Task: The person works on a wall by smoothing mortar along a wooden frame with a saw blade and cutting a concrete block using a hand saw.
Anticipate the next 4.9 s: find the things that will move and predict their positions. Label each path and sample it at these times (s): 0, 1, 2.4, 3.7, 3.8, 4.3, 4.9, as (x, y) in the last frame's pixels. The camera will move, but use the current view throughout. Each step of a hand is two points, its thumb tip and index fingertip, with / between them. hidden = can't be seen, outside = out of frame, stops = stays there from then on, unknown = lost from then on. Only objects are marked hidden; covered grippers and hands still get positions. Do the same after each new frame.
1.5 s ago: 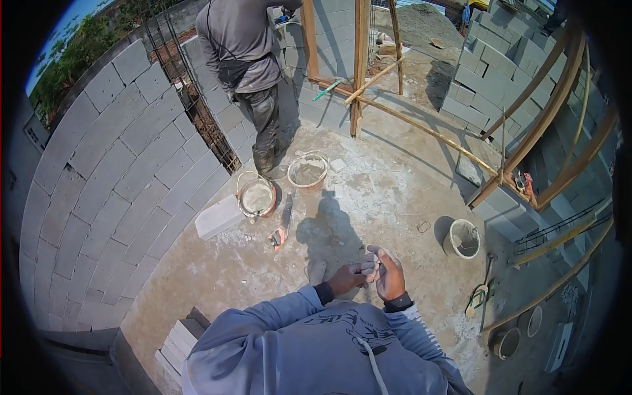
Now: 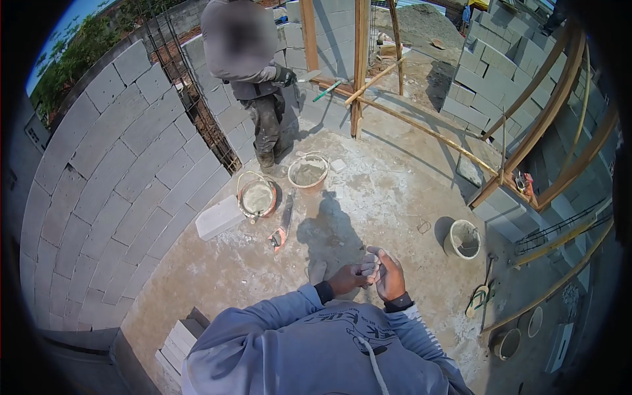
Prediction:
white-rimmed bucket of dark mortar: (308, 173) (308, 173) (308, 173) (314, 184) (310, 177) (336, 186) (375, 216)
left hand: (371, 279)/(373, 277) (366, 278)/(366, 281) (230, 189)/(235, 194) (263, 191)/(265, 195) (268, 182)/(270, 186) (260, 179)/(262, 183) (263, 174)/(263, 179)
right hand: (383, 252)/(371, 250) (376, 252)/(365, 250) (286, 169)/(287, 174) (319, 156)/(328, 155) (313, 153)/(318, 156) (336, 171)/(339, 174) (367, 205)/(376, 207)

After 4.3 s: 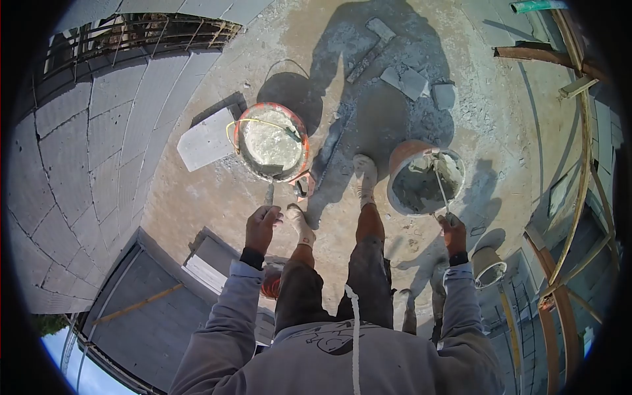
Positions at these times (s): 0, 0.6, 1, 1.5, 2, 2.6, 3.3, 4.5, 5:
white-rimmed bucket of dark mortar: (425, 180) (445, 228) (473, 322) stops
left hand: (275, 209)/(280, 211) (283, 185)/(283, 187) (304, 219)/(306, 216) (283, 311)/(285, 305) (339, 354)/(335, 347) (300, 341)/(299, 334) (280, 352)/(280, 343) (274, 321)/(273, 314) (236, 294)/(239, 281)
right hand: (440, 219)/(440, 221) (440, 254)/(446, 257) (377, 271)/(379, 268) (341, 319)/(341, 316) (342, 329)/(339, 323) (269, 293)/(268, 286) (295, 312)/(295, 311) (323, 331)/(322, 331) (367, 318)/(365, 315)

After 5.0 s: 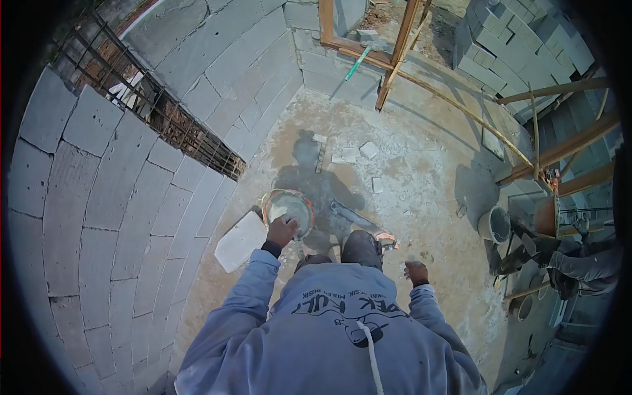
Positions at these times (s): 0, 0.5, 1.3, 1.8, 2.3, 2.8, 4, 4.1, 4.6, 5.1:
left hand: (296, 221)/(296, 224) (283, 232)/(287, 235) (262, 221)/(266, 223) (273, 294)/(279, 292) (288, 381)/(290, 377) outside outside outside outside outside
right hand: (407, 263)/(406, 266) (420, 225)/(423, 223) (331, 165)/(334, 167) (250, 177)/(254, 175) (249, 282)/(253, 276) (185, 389)/(190, 386) outside outside outside outside

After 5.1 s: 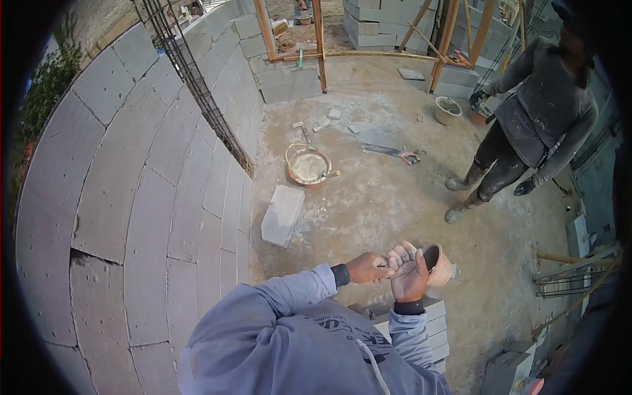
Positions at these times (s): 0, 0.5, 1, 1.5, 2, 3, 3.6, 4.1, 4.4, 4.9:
left hand: (391, 273)/(385, 277) (389, 160)/(388, 171) (378, 85)/(379, 92) (373, 44)/(374, 48) (354, 22)/(357, 25) (325, 34)/(328, 37) (292, 50)/(295, 52) (283, 54)/(288, 59) (280, 49)/(285, 51) (279, 53)/(283, 56)
right hand: (422, 252)/(407, 245) (401, 139)/(389, 141) (382, 71)/(376, 75) (377, 32)/(373, 36) (352, 14)/(348, 18) (317, 25)/(314, 30) (282, 43)/(280, 50) (272, 48)/(269, 56) (268, 42)/(266, 51) (266, 42)/(264, 51)

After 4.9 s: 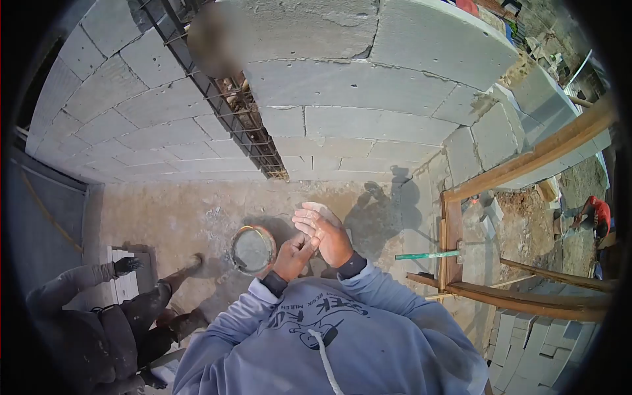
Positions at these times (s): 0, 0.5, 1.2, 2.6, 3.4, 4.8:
orange mortar bucket with yellow handle: (253, 249) (253, 249) (253, 249) (293, 206) (299, 207) (299, 207)
mortar-covered trowel: (226, 256) (226, 256) (226, 256) (226, 256) (279, 230) (302, 232)
left hand: (315, 242)/(312, 250) (254, 241)/(258, 250) (199, 268)/(207, 272) (227, 258)/(233, 263) (229, 257)/(233, 264) (246, 260)/(249, 265)
right hand: (319, 213)/(305, 206) (234, 218)/(231, 215) (250, 236)/(262, 228) (280, 208)/(289, 209) (267, 228)/(286, 227) (297, 234)/(303, 232)

